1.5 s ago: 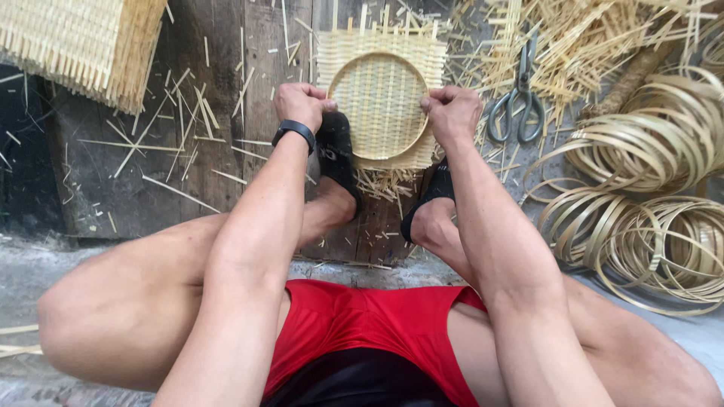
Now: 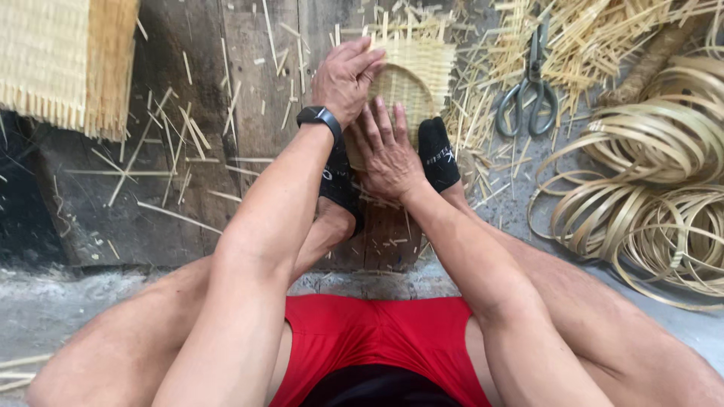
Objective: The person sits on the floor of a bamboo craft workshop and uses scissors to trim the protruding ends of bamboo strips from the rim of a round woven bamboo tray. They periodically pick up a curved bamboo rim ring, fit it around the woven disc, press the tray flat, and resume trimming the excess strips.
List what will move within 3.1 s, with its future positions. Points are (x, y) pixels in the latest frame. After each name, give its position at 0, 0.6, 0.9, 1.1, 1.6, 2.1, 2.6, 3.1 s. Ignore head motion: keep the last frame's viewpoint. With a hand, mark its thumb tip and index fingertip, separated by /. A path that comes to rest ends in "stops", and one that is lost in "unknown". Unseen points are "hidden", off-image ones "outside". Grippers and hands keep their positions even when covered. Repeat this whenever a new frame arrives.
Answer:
woven bamboo mat: (396, 96) (380, 108) (379, 117) (379, 118) (404, 71) (378, 106) (384, 108) (392, 112)
round dark wooden mold: hidden hidden hidden hidden hidden (374, 103) (381, 107) (391, 109)
large metal scissors: (531, 87) (531, 87) (531, 87) (531, 87) (531, 87) (516, 85) (498, 160) (454, 127)
left hand: (381, 63)/(381, 50) (378, 61)/(380, 56) (375, 58)/(371, 69) (374, 57)/(370, 68) (378, 106)/(384, 87) (397, 141)/(382, 72) (400, 140)/(404, 77) (416, 133)/(388, 75)
right hand: (358, 166)/(353, 118) (379, 107)/(383, 80) (393, 62)/(396, 70) (400, 55)/(399, 66) (585, 93)/(582, 94) (501, 124)/(529, 107) (479, 162)/(492, 164) (470, 145)/(483, 141)

